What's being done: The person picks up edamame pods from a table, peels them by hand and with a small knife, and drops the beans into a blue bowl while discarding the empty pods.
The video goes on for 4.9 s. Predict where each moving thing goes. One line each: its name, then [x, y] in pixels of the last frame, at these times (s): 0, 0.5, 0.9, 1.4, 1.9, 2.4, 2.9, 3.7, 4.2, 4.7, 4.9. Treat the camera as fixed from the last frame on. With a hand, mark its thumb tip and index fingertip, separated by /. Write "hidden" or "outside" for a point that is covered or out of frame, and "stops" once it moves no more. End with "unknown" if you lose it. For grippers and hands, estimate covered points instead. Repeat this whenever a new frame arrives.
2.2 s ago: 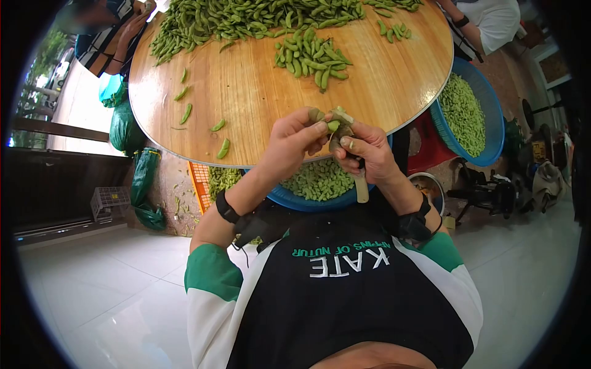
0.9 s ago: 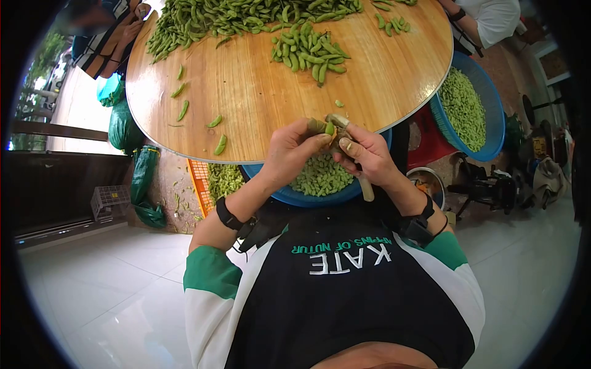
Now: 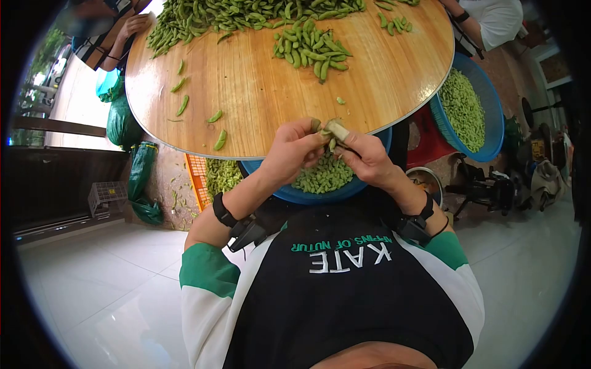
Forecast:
small knife with pale handle: [352, 153] [368, 148] [379, 145] [368, 159] [360, 168] [362, 175] [361, 176] [361, 142] [357, 175] [356, 172] [355, 160]
green edamame pod: [330, 139] [243, 133] [187, 133] stops
green edamame pod: hidden hidden hidden [325, 67] [332, 103] [331, 116] [330, 113] [329, 141] [332, 142] [326, 140] [303, 138]
left hand: [323, 135]/[327, 137] [231, 119]/[235, 109] [275, 66]/[277, 59] [316, 74]/[315, 65] [326, 113]/[324, 107] [318, 123]/[316, 116] [323, 121]/[323, 120] [314, 144]/[319, 140] [320, 150]/[321, 145] [304, 146]/[308, 138] [233, 111]/[241, 99]
right hand: [338, 152]/[328, 127] [348, 107]/[352, 92] [323, 148]/[321, 136] [353, 115]/[341, 99] [346, 122]/[328, 106] [348, 129]/[329, 116] [347, 126]/[330, 115] [347, 143]/[340, 129] [333, 146]/[330, 140] [332, 150]/[327, 144] [336, 165]/[325, 158]

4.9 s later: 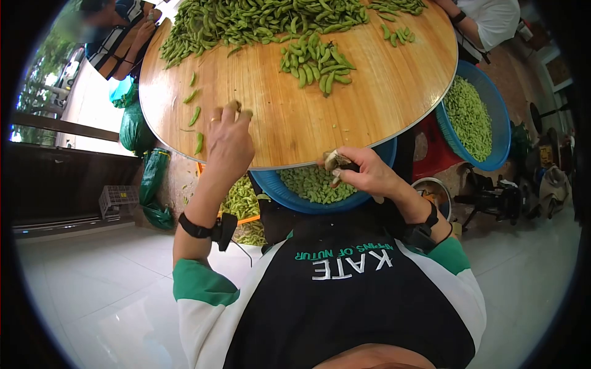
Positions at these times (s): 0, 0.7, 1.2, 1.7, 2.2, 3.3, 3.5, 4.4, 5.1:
small knife with pale handle: [356, 172] [371, 170] [360, 183] [361, 189] [357, 189] [350, 173] [366, 165] [359, 184] [362, 182]
green edamame pod: [306, 151] [241, 149] stops
green edamame pod: hidden [342, 91] [340, 121] [337, 130] [337, 123] [252, 132] [236, 134] stops
green edamame pod: hidden hidden hidden hidden hidden hidden [299, 73] [331, 122] [335, 122]
left hand: [241, 124]/[248, 113] [336, 102]/[336, 96] [329, 128]/[330, 130] [322, 131]/[324, 134] [328, 135]/[326, 133] [267, 115]/[265, 109] [301, 79]/[291, 79] [322, 129]/[324, 127] [324, 128]/[326, 126]
right hand: [338, 176]/[328, 169] [366, 126]/[354, 111] [350, 141]/[335, 125] [348, 144]/[332, 131] [349, 141]/[333, 122] [332, 173]/[334, 167] [345, 158]/[336, 145] [343, 141]/[327, 122] [346, 143]/[329, 125]

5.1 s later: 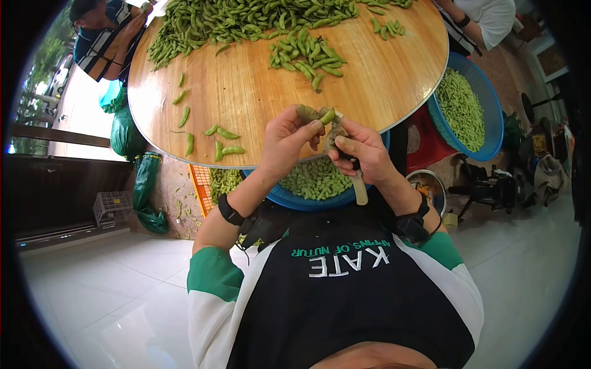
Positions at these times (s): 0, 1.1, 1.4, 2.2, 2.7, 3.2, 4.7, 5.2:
small knife with pale handle: [357, 176] [359, 185] [358, 175] [345, 147] [340, 166] [352, 162] [357, 180] [360, 186]
green edamame pod: [328, 116] [330, 122] [332, 122] [325, 149] [319, 161] [322, 160] [255, 136] [255, 136]
left hand: [317, 123]/[318, 120] [322, 132]/[317, 128] [323, 131]/[322, 130] [319, 159]/[317, 157] [311, 165]/[317, 158] [309, 163]/[309, 157] [320, 121]/[319, 123] [318, 125]/[320, 125]
right hand: [340, 137]/[322, 120] [343, 134]/[327, 125] [339, 138]/[329, 128] [334, 148]/[335, 139] [331, 164]/[333, 156] [340, 162]/[340, 158] [344, 132]/[325, 121] [347, 129]/[328, 124]

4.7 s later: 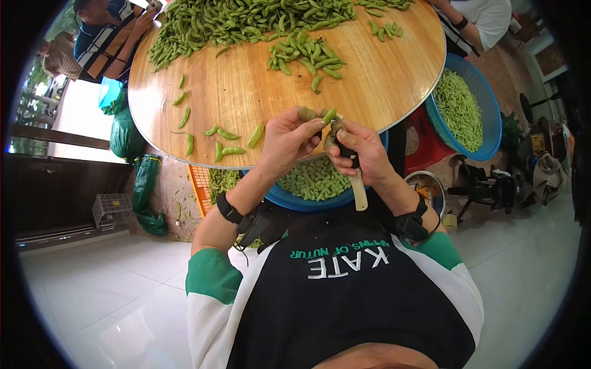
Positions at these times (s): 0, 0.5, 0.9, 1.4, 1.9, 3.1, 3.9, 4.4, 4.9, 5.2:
small knife with pale handle: [356, 179] [359, 184] [356, 187] [357, 180] [351, 146] [363, 166] [355, 179] [360, 183] [362, 182] [357, 149]
green edamame pod: [330, 116] [332, 121] [327, 121] [333, 127] [328, 144] [243, 120] stops
green edamame pod: hidden hidden hidden hidden hidden [324, 88] [328, 123] [329, 127] [332, 129] [338, 139]
left hand: [319, 120]/[318, 123] [318, 125]/[319, 125] [319, 132]/[315, 126] [322, 132]/[327, 135] [318, 158]/[319, 154] [321, 97]/[314, 92] [322, 131]/[320, 127] [324, 133]/[320, 130] [322, 133]/[325, 137] [327, 152]/[327, 144]
right hand: [343, 131]/[324, 121] [346, 129]/[327, 123] [343, 130]/[327, 128] [337, 144]/[327, 136] [335, 143]/[335, 133] [357, 119]/[345, 107] [342, 138]/[324, 120] [347, 136]/[330, 126] [346, 144]/[330, 134] [340, 146]/[337, 134]

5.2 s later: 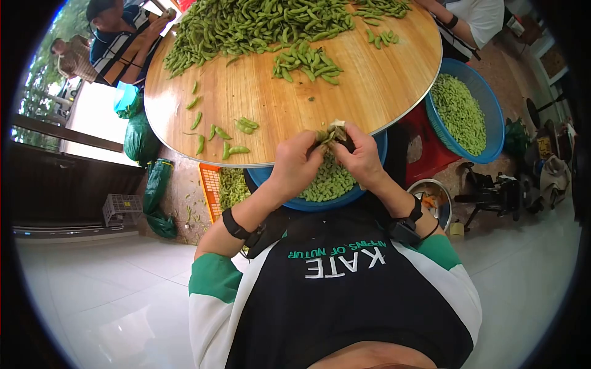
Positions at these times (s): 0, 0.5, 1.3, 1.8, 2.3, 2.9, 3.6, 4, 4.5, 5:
small knife with pale handle: [349, 146] [343, 159] [349, 169] [348, 174] [347, 177] [342, 180] [335, 148] [337, 156] [349, 166] [346, 167]
green edamame pod: [331, 137] [292, 118] [238, 96] stops
green edamame pod: hidden hidden [313, 110] [322, 125] [321, 133] [321, 128] [315, 156] [236, 154] stops
green edamame pod: hidden hidden [273, 66] [273, 66] [273, 66] [273, 66] [273, 66] [273, 66] [273, 62] [319, 109]
left hand: [321, 149]/[321, 141] [239, 124]/[240, 116] [304, 116]/[306, 115] [312, 132]/[316, 132] [307, 134]/[312, 135] [312, 135]/[312, 132] [302, 163]/[298, 163] [264, 89]/[264, 83] [269, 67]/[265, 65] [312, 122]/[311, 117]
right hand: [333, 143]/[330, 132] [328, 165]/[327, 162] [335, 128]/[323, 118] [333, 136]/[318, 123] [332, 138]/[316, 134] [331, 133]/[320, 131] [325, 146]/[322, 136] [318, 164]/[316, 158] [334, 133]/[321, 126] [333, 123]/[319, 117]

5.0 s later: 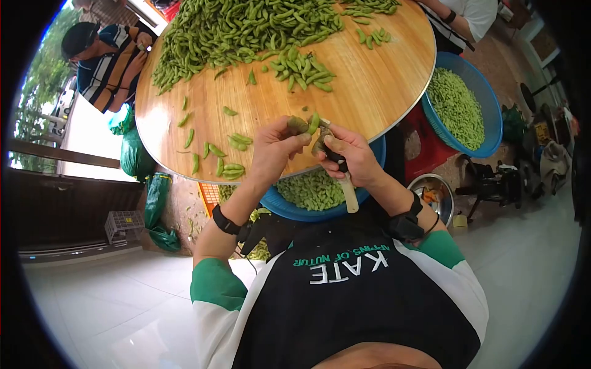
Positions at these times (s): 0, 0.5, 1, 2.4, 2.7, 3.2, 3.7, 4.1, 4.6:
small knife with pale handle: [345, 182] [342, 187] [345, 193] [353, 190] [354, 190] [352, 190] [350, 185] [347, 152] [343, 157]
green edamame pod: [314, 123] [310, 133] [312, 143] [316, 148] [317, 141] [318, 141] [317, 147] [319, 146] [320, 153]
left hand: [307, 136]/[306, 131] [304, 144]/[304, 139] [299, 145]/[305, 141] [310, 150]/[315, 142] [316, 146]/[313, 135] [313, 148]/[317, 141] [309, 143]/[310, 144] [315, 146]/[316, 150] [319, 159]/[319, 159]
right hand: [330, 137]/[314, 131] [324, 145]/[309, 135] [329, 148]/[309, 142] [328, 157]/[317, 144] [332, 152]/[318, 142] [331, 151]/[316, 140] [326, 159]/[315, 138] [328, 151]/[325, 135] [332, 158]/[331, 146]

